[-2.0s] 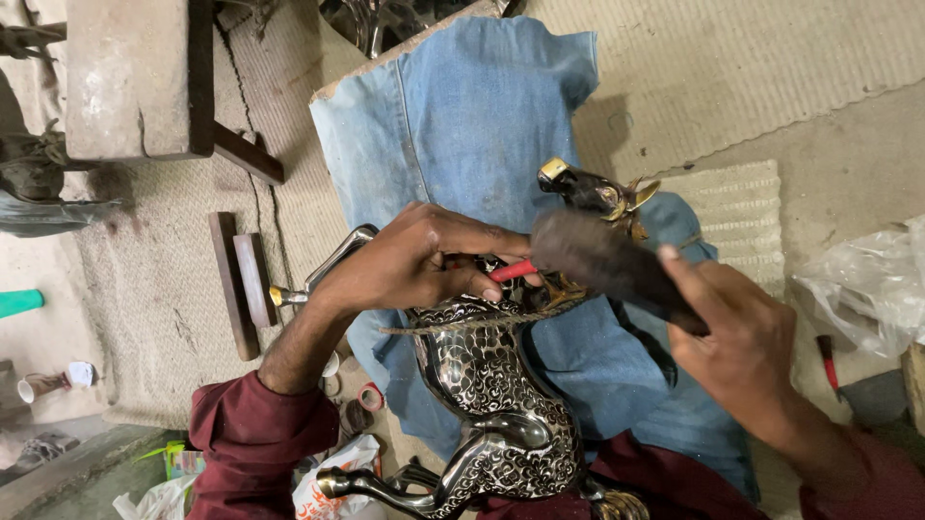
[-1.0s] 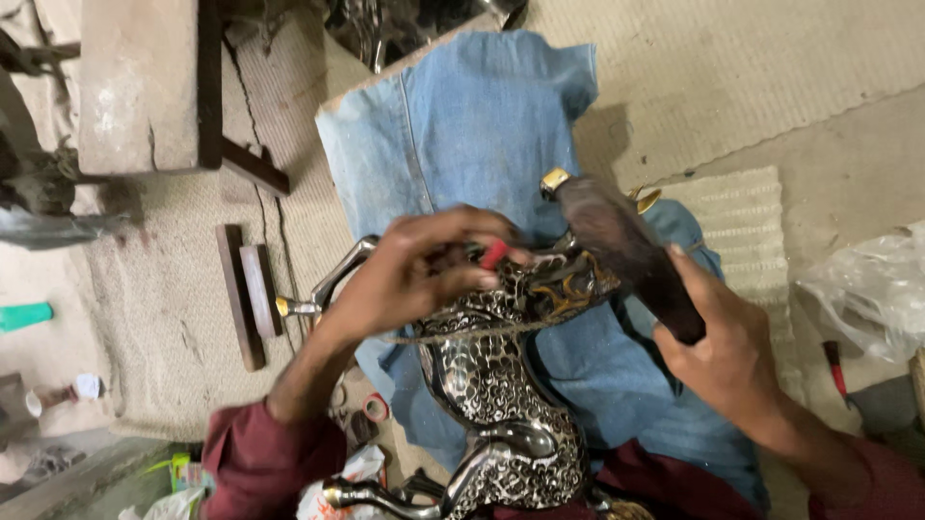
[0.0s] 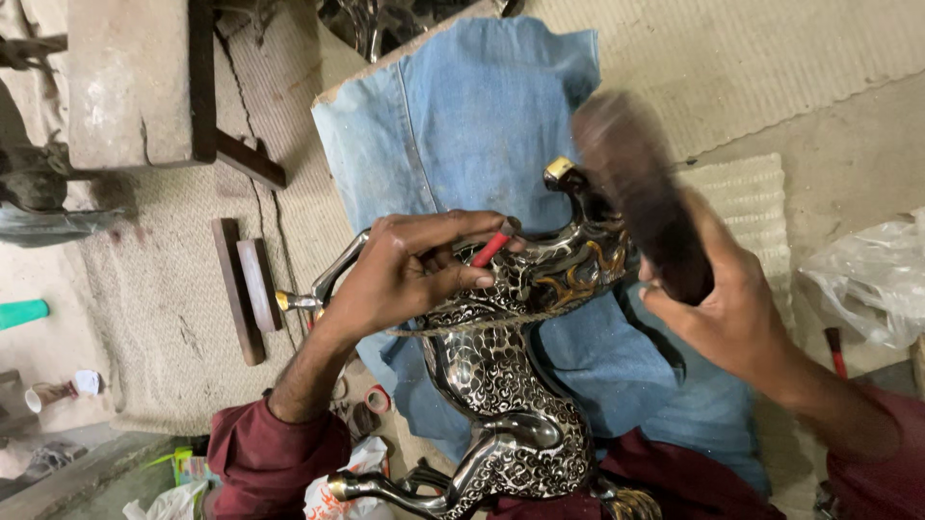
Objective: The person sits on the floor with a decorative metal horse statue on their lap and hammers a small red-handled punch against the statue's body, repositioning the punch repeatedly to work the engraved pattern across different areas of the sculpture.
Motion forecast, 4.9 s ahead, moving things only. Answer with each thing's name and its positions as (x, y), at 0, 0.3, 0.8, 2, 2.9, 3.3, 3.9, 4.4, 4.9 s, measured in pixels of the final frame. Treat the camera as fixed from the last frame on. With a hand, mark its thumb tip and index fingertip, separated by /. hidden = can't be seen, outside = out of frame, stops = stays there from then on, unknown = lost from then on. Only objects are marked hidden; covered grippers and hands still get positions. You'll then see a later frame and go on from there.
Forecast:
small red-handled metal punch: (490, 248) (491, 251) (496, 253) (494, 247) (509, 260) (450, 242) (462, 253) stops
dark wooden mallet stick: (643, 199) (592, 237) (629, 207) (610, 224) (678, 199) (731, 267) (623, 207) (577, 225) (594, 201)
left hand: (487, 283)/(501, 217) (490, 284)/(505, 226) (490, 285)/(508, 228) (489, 274)/(510, 216) (502, 291)/(520, 234) (467, 277)/(452, 210) (471, 281)/(472, 224) stops
right hand: (647, 284)/(662, 186) (654, 280)/(655, 190) (649, 283)/(652, 178) (667, 268)/(656, 183) (659, 289)/(661, 202) (658, 309)/(688, 281) (664, 264)/(703, 176) (658, 255)/(623, 172) (655, 269)/(625, 166)

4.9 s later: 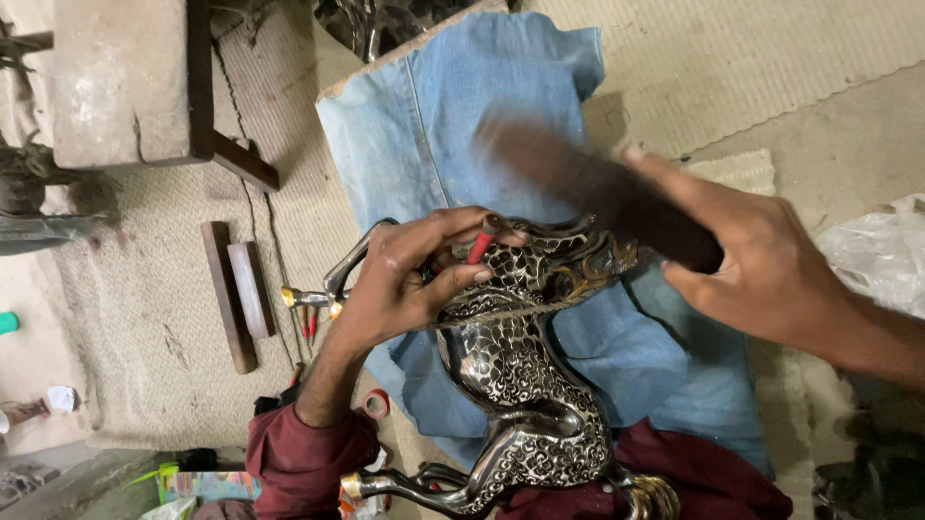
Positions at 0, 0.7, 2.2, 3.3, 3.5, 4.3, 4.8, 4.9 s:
small red-handled metal punch: (480, 246) (484, 248) (482, 231) (489, 246) (449, 229) (467, 256) (466, 266) (466, 264)
dark wooden mallet stick: (604, 192) (630, 157) (619, 184) (677, 129) (599, 187) (600, 211) (738, 138) (834, 144)
left hand: (488, 277)/(491, 217) (488, 277)/(497, 223) (488, 265)/(490, 199) (492, 272)/(505, 211) (469, 260)/(460, 202) (477, 278)/(470, 221) (477, 289)/(476, 241) (476, 285)/(478, 237)
right hand: (663, 258)/(637, 156) (689, 249)/(640, 158) (687, 236)/(668, 144) (678, 243)/(683, 159) (681, 234)/(647, 161) (709, 244)/(662, 175) (711, 243)/(744, 183) (701, 243)/(733, 209)

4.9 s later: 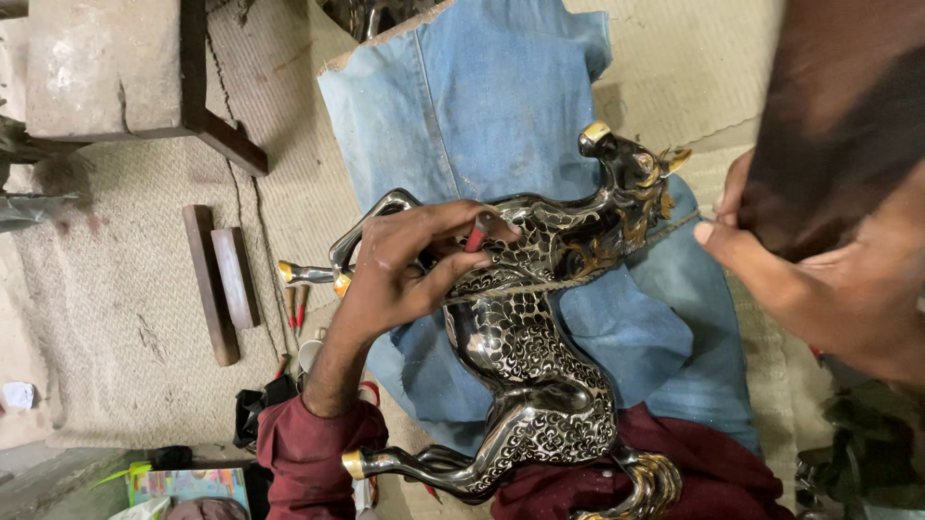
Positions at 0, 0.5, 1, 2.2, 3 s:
small red-handled metal punch: (477, 237) (480, 240) (476, 252) (491, 256) (491, 229)
dark wooden mallet stick: (838, 123) (630, 165) (618, 219) (682, 167) (732, 135)
left hand: (486, 259)/(491, 210) (486, 266)/(487, 217) (487, 271)/(487, 222) (490, 281)/(498, 234) (495, 253)/(497, 198)
right hand: (708, 220)/(740, 187) (698, 238)/(645, 169) (687, 227)/(668, 159) (721, 247)/(688, 181) (703, 235)/(715, 174)

